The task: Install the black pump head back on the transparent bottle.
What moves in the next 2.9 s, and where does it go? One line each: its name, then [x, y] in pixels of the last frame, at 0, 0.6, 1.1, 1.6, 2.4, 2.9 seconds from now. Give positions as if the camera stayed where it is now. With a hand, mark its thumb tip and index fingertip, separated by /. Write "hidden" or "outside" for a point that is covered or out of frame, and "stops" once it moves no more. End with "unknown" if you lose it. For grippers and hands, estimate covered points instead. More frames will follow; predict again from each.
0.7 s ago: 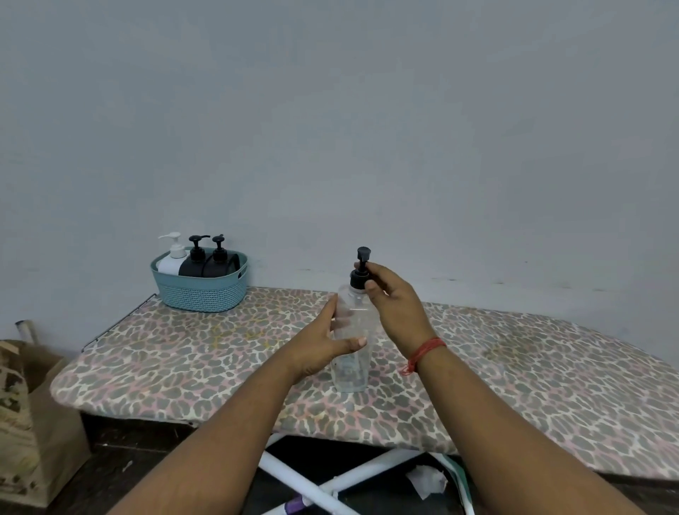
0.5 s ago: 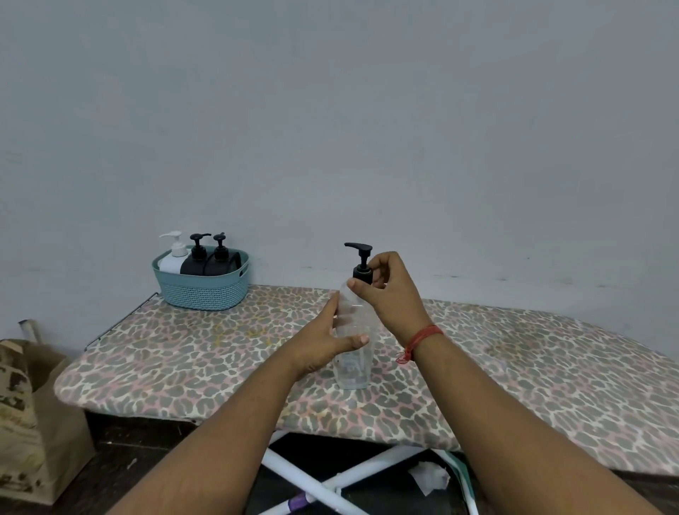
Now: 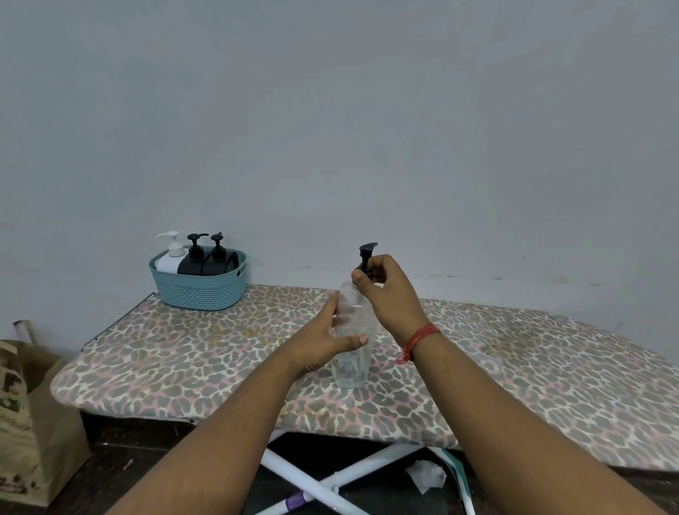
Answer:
transparent bottle: [354, 333] [355, 334] [353, 334] [353, 333] [285, 284] [275, 268]
black pump head: [365, 261] [370, 265] [368, 266] [359, 265] [287, 228] [274, 215]
left hand: [372, 335]/[343, 288] [373, 338]/[347, 290] [374, 336]/[349, 289] [368, 344]/[338, 291] [275, 312]/[267, 284] [267, 291]/[258, 270]
right hand: [354, 271]/[359, 268] [363, 276]/[355, 268] [356, 274]/[360, 264] [375, 311]/[387, 286] [293, 322]/[298, 304] [277, 301]/[288, 286]

